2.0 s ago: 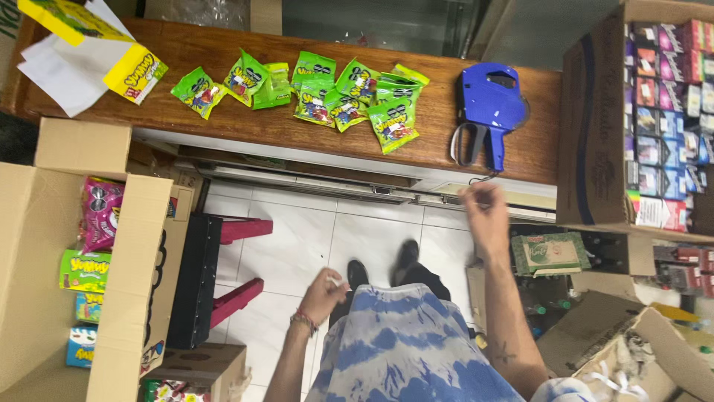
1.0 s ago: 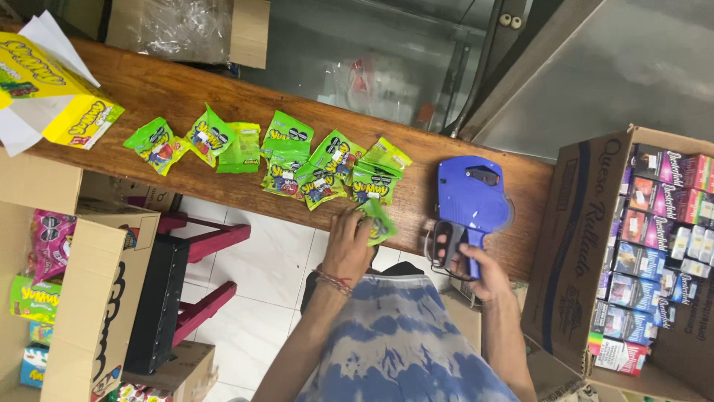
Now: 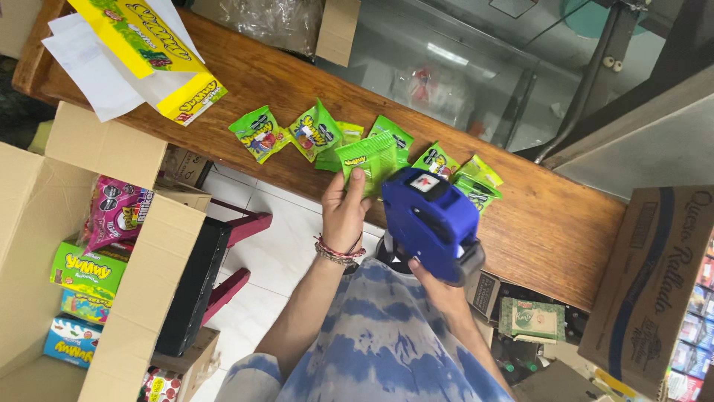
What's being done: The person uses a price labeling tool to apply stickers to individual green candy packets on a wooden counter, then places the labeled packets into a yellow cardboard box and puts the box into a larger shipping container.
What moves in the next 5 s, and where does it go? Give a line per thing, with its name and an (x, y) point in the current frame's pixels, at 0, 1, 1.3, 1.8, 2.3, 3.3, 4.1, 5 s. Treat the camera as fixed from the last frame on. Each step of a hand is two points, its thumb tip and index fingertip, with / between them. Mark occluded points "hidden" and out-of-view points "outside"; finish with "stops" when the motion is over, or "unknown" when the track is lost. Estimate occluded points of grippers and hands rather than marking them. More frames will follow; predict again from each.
blue price labeling gun: (431, 221) (582, 299) (591, 291) (571, 270) (490, 232) (507, 277) (566, 309) (524, 270)
green candy packet: (368, 162) (519, 238) (558, 231) stops
green candy packet: (476, 194) (476, 194) (476, 194) (470, 201) (441, 173) (493, 182) (590, 257) (590, 257)
green candy packet: (417, 196) (417, 196) (417, 196) (417, 196) (417, 196) (417, 196) (417, 196) (447, 199)
left hand: (358, 170)/(362, 158) (523, 253)/(506, 229) (535, 256)/(522, 224) (472, 217)/(457, 210) (430, 174)/(422, 167) (485, 197)/(483, 176) (558, 238)/(564, 220) (442, 225)/(429, 193)
right hand: (411, 266)/(417, 244) (533, 317)/(525, 301) (544, 310)/(537, 297) (525, 295)/(530, 279) (472, 274)/(480, 255) (469, 307)/(483, 292) (518, 329)/(533, 313) (485, 300)/(498, 278)

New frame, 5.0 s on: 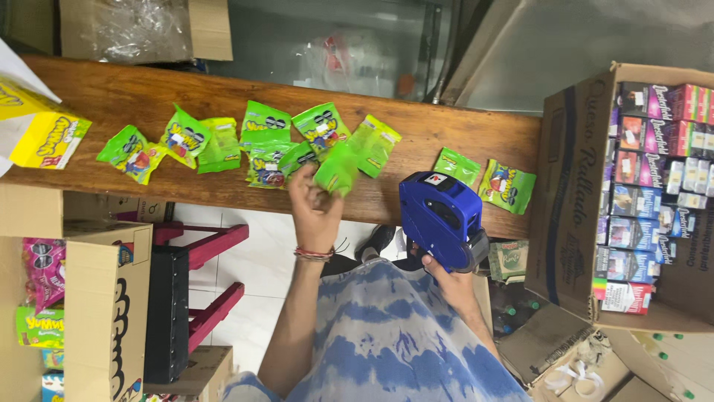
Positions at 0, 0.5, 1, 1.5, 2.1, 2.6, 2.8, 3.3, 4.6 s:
blue price labeling gun: (442, 219) (380, 195) (430, 198) (414, 192) (399, 224) (471, 267) (483, 269) (479, 251) (418, 206)
green candy packet: (336, 170) (322, 175) (355, 190) (315, 159) (319, 144) (498, 163) (518, 153) stops
green candy packet: (374, 144) (374, 144) (374, 144) (374, 144) (374, 144) (374, 144) (374, 144) (374, 144) (334, 151)
left hand: (340, 197)/(312, 169) (312, 168)/(324, 161) (357, 229)/(356, 188) (301, 162)/(310, 156) (323, 147)/(322, 139) (479, 177)/(498, 159) (495, 168)/(521, 149) (420, 162)/(407, 132) (324, 129)/(323, 128)
right hand: (418, 259)/(426, 234) (365, 241)/(370, 220) (400, 234)/(410, 212) (399, 235)/(400, 222) (385, 265)/(390, 244) (442, 302)/(453, 283) (455, 305)/(466, 287) (451, 286)/(458, 265) (408, 251)/(408, 236)

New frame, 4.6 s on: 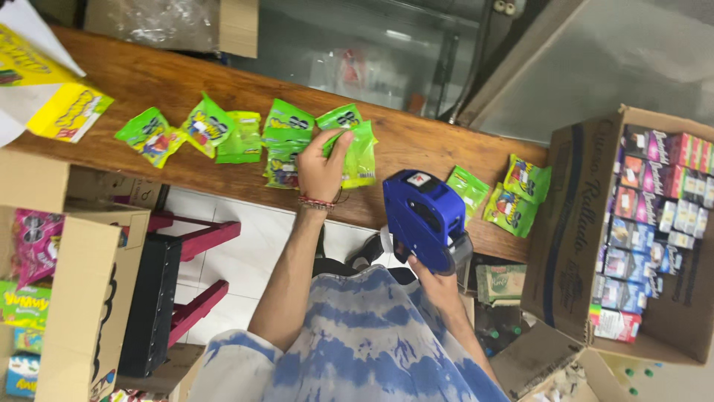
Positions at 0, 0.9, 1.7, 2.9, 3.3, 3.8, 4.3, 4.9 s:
blue price labeling gun: (425, 219) (420, 243) (481, 268) (438, 229) (404, 198) (435, 245) (463, 250) (451, 220)
green candy packet: (356, 155) (363, 142) (487, 164) stops
green candy packet: (339, 118) (339, 118) (339, 118) (373, 139) (341, 137) (377, 145) (445, 163) (445, 163)
green candy packet: (325, 168) (325, 168) (325, 168) (325, 168) (325, 168) (325, 168) (325, 168) (368, 208)
left hand: (348, 133)/(347, 132) (353, 118)/(356, 118) (484, 191)/(488, 177) (360, 143)/(355, 130) (338, 142)/(333, 126) (376, 158)/(375, 147) (421, 183)/(426, 159) (371, 223)/(380, 209)
right hand: (411, 262)/(413, 246) (399, 282)/(405, 262) (451, 301)/(460, 281) (400, 268)/(409, 248) (378, 243)/(383, 222) (416, 281)/(413, 272) (446, 286)/(440, 274) (441, 259)/(437, 247)

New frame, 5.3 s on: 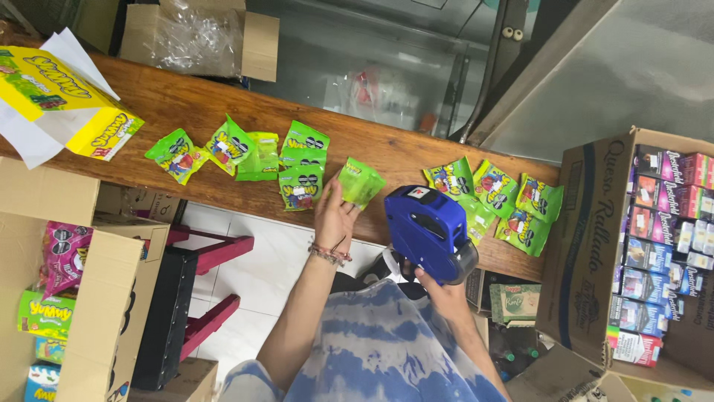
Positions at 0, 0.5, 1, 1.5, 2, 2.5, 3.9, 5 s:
blue price labeling gun: (430, 232) (410, 235) (457, 256) (436, 235) (385, 211) (357, 211) (417, 223) (408, 237)
green candy packet: (360, 182) (359, 165) (395, 161) (413, 167) stops
green candy packet: (300, 191) (300, 191) (300, 191) (304, 192) (297, 166) (289, 143) hidden (436, 213)
green candy packet: (302, 165) (302, 165) (302, 165) (302, 165) hidden hidden (312, 172) (327, 158)
left hand: (336, 178)/(341, 167) (338, 157)/(343, 150) (394, 187)/(403, 160) (333, 202)/(292, 190) (293, 180)/(291, 166) (271, 147)/(286, 140) (308, 187)/(306, 174) (324, 163)/(331, 163)
right hand: (418, 275)/(421, 254) (399, 275)/(408, 256) (439, 290)/(435, 278) (429, 274)/(422, 267) (383, 256)/(384, 239) (357, 253)/(363, 233) (400, 266)/(402, 243) (399, 277)/(396, 265)

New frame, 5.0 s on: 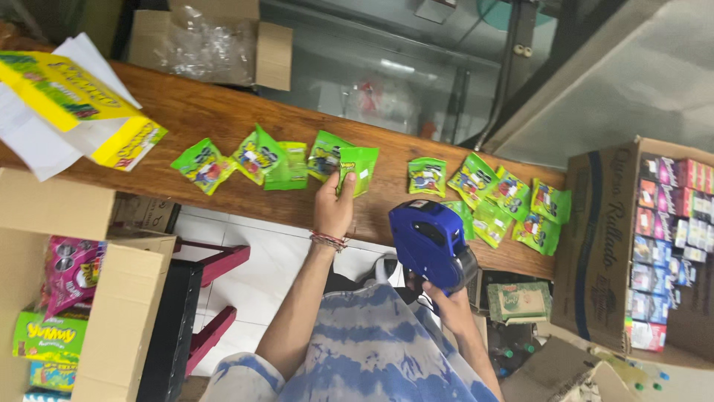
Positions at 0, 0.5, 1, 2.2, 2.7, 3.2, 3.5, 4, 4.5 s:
blue price labeling gun: (431, 245) (458, 263) (450, 241) (393, 227) (431, 226) (417, 223) (406, 216) (385, 208) (353, 197)
green candy packet: (357, 170) (426, 169) (423, 174) stops
green candy packet: (327, 154) (327, 154) (360, 167) (330, 167) (380, 172) stops
green candy packet: (288, 165) (288, 165) (288, 165) (288, 165) (288, 165) (311, 179) (308, 169) (314, 167) (295, 151)
left hand: (351, 175)/(356, 174) (428, 186)/(412, 166) (373, 186)/(358, 161) (308, 161)/(318, 162) (375, 182)/(362, 165) (326, 192)/(305, 184) (306, 184)/(264, 185) (300, 167)/(298, 164) (278, 140)/(283, 135)
right hand: (423, 283)/(419, 272) (460, 301)/(447, 293) (450, 280)/(446, 266) (381, 266)/(384, 249) (421, 268)/(421, 246) (409, 268)/(409, 238) (397, 262)/(398, 233) (369, 258)/(377, 229) (343, 242)/(343, 227)

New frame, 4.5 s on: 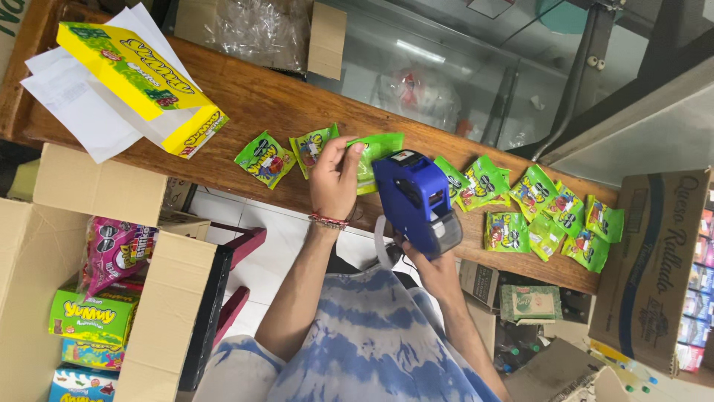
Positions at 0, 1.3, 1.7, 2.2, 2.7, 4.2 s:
blue price labeling gun: (415, 202) (450, 226) (417, 200) (414, 227) (426, 230) (387, 202)
green candy packet: (375, 156) (402, 154) stops
green candy packet: (314, 148) (327, 150) (338, 157) (344, 158) (342, 162) (333, 139)
green candy packet: (264, 159) (264, 159) (264, 159) (264, 159) (264, 159) (317, 156)
left hand: (358, 144)/(360, 137) (317, 159)/(321, 152) (315, 154)/(328, 162) (320, 149)/(334, 166) (350, 171)/(333, 149) (303, 159)/(308, 147)
right hand: (402, 247)/(403, 232) (438, 271)/(440, 247) (413, 247)/(415, 228) (411, 269)/(413, 248) (412, 273)/(415, 250) (387, 247)/(389, 227)

